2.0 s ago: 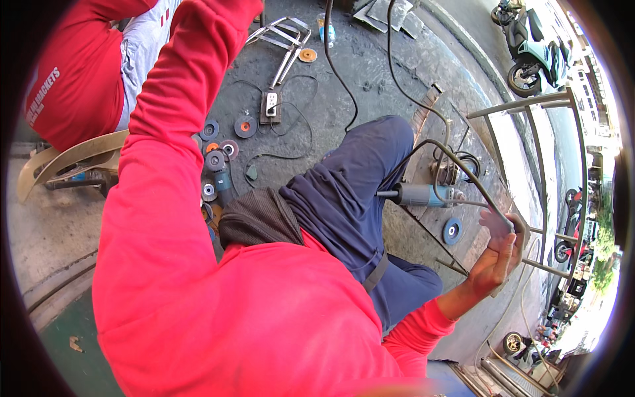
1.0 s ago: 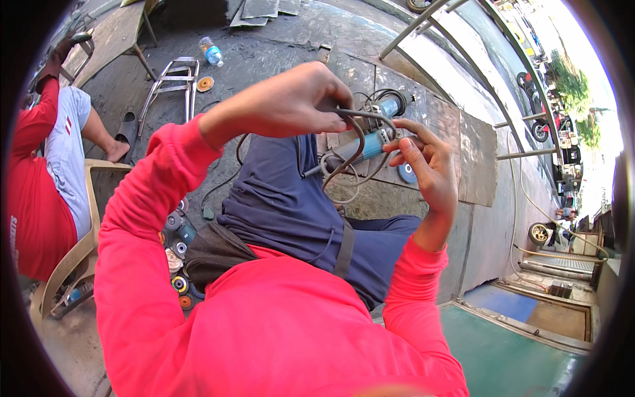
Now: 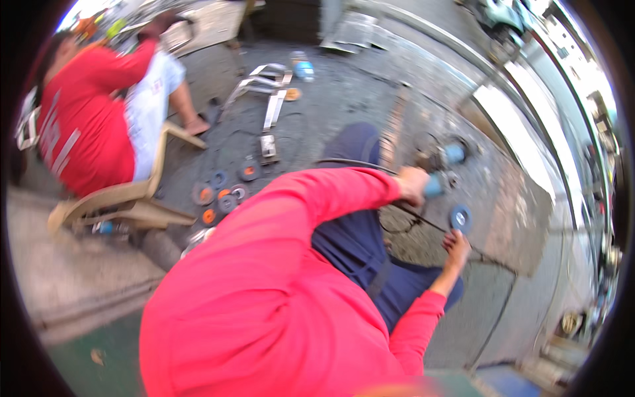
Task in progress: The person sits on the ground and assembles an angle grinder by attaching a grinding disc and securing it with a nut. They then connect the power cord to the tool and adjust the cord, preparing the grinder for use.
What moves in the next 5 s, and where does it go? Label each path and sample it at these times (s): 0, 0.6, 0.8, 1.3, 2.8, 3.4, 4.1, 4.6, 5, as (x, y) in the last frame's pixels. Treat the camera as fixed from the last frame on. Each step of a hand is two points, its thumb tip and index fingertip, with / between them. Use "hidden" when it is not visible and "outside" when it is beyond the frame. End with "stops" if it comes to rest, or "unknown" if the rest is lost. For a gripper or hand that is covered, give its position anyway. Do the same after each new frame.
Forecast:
teal and black angle grinder with loose cord: (429, 186) (234, 130) (164, 179) (170, 238) (181, 255) (181, 250) (181, 250) (181, 250) hidden
left hand: (410, 200)/(412, 189) (239, 143)/(220, 129) (181, 165)/(170, 156) (178, 251)/(165, 248) (188, 273)/(179, 274) (212, 255)/(209, 257) (255, 234)/(251, 240) (280, 207)/(279, 212) (311, 152)/(308, 158)
right hand: (458, 230)/(452, 230) (462, 236)/(456, 238) (461, 232)/(456, 235) (453, 234)/(449, 239) (448, 240)/(447, 244) (446, 238)/(445, 242) (445, 248)/(445, 253) (435, 248)/(435, 253) (443, 229)/(441, 233)

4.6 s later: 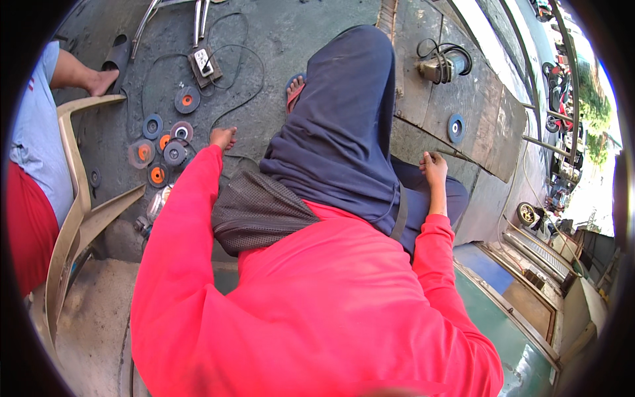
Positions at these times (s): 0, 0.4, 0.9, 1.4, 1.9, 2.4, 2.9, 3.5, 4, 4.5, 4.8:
dark teal angle grinder with black cord: (446, 66) (446, 66) (446, 66) (437, 49) (452, 75) (442, 109) (410, 87) (398, 81) (402, 78) (398, 82) (381, 73)
left hand: (234, 128)/(234, 134) (270, 58)/(266, 65) (435, 82)/(439, 46) (419, 61)/(416, 34) (445, 67)/(439, 72) (423, 108)/(417, 113) (403, 86)/(397, 80) (392, 75)/(370, 66) (401, 60)/(372, 56) (406, 59)/(399, 47) (426, 119)/(433, 107)
right hand: (424, 152)/(423, 156) (435, 135)/(431, 138) (437, 123)/(434, 123) (442, 118)/(435, 118) (449, 116)/(442, 116) (467, 131)/(459, 121) (432, 120)/(439, 113) (420, 115)/(429, 111) (421, 115)/(435, 104) (419, 110)/(429, 103) (418, 111)/(426, 105)

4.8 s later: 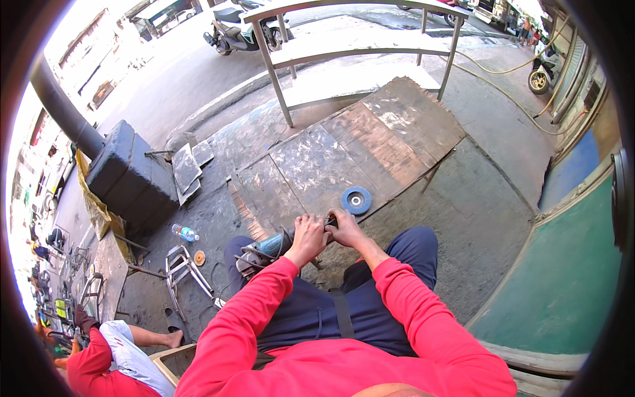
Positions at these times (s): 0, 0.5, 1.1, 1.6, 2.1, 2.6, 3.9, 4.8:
dark teal angle grinder with black cord: (272, 247) (269, 243) (266, 241) (262, 239) (262, 238) (262, 238) (269, 241) (270, 243)
left hand: (326, 231)/(322, 218) (323, 221)/(318, 218) (327, 213)/(321, 214) (322, 204)/(317, 206) (324, 201)/(317, 205) (327, 204)/(319, 207) (312, 232)/(307, 221) (316, 233)/(306, 231)
right hand: (327, 227)/(329, 215) (332, 220)/(331, 211) (327, 222)/(329, 211) (327, 222)/(328, 210) (323, 224)/(326, 210) (325, 220)/(331, 214) (330, 212)/(327, 207) (320, 226)/(323, 226)

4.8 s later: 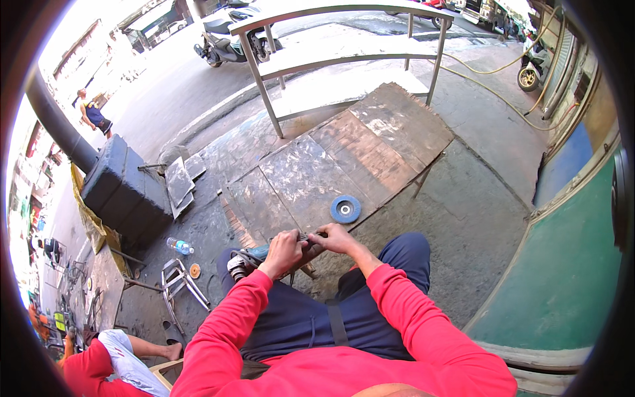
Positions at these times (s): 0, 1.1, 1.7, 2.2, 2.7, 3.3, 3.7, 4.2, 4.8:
dark teal angle grinder with black cord: (261, 254) (261, 247) (269, 243) (268, 243) (269, 242) (271, 243) (271, 243) (265, 243) (234, 217)
left hand: (306, 243)/(297, 241) (302, 222)/(294, 222) (276, 251)/(278, 238) (285, 227)/(283, 224) (297, 243)/(290, 223) (288, 254)/(276, 237) (288, 251)/(278, 237) (280, 256)/(270, 236) (247, 220)/(232, 211)
right hand: (310, 236)/(313, 236) (299, 255)/(301, 246) (300, 257)/(299, 247) (311, 228)/(313, 211) (307, 239)/(313, 234) (311, 232)/(320, 240) (317, 224)/(321, 234) (338, 205)/(342, 217) (344, 226)/(351, 235)

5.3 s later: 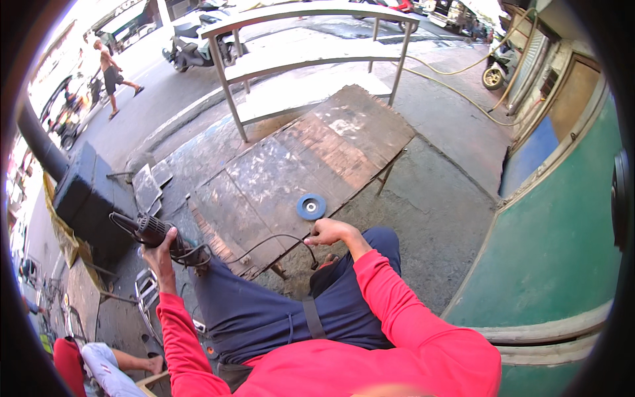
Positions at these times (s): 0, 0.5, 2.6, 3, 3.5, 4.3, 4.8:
dark teal angle grinder with black cord: (169, 241) (183, 233) (225, 241) (215, 251) (149, 253) (123, 268) (188, 250)
left hand: (174, 228)/(163, 224) (164, 216)/(167, 215) (194, 234)/(214, 199) (192, 256)/(203, 208) (103, 245)/(119, 217) (88, 266)/(98, 236) (171, 237)/(171, 205)
right hand: (306, 241)/(316, 239) (272, 252)/(266, 236) (267, 261)/(257, 238) (271, 246)/(273, 248) (281, 245)/(291, 243) (275, 296)/(256, 273) (272, 269)/(271, 262)

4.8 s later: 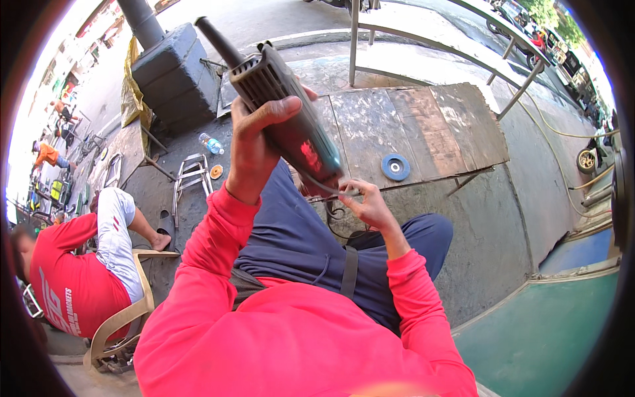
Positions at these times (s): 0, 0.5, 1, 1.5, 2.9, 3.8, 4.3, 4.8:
dark teal angle grinder with black cord: (293, 127) (339, 124) (365, 173) (356, 176) (358, 167) stops
left hand: (288, 102)/(296, 80) (357, 153)/(350, 117) (359, 201)/(385, 183) (347, 203)/(368, 199) (358, 136)/(355, 131) (354, 136)/(352, 129) (327, 158)/(322, 159) (314, 227)/(314, 224)
right hand: (338, 200)/(339, 194) (350, 185)/(339, 185) (382, 164)/(365, 164) (374, 174)/(377, 183) (355, 180)/(372, 170) (355, 184)/(371, 170) (371, 177)/(375, 178) (366, 172)/(369, 174)

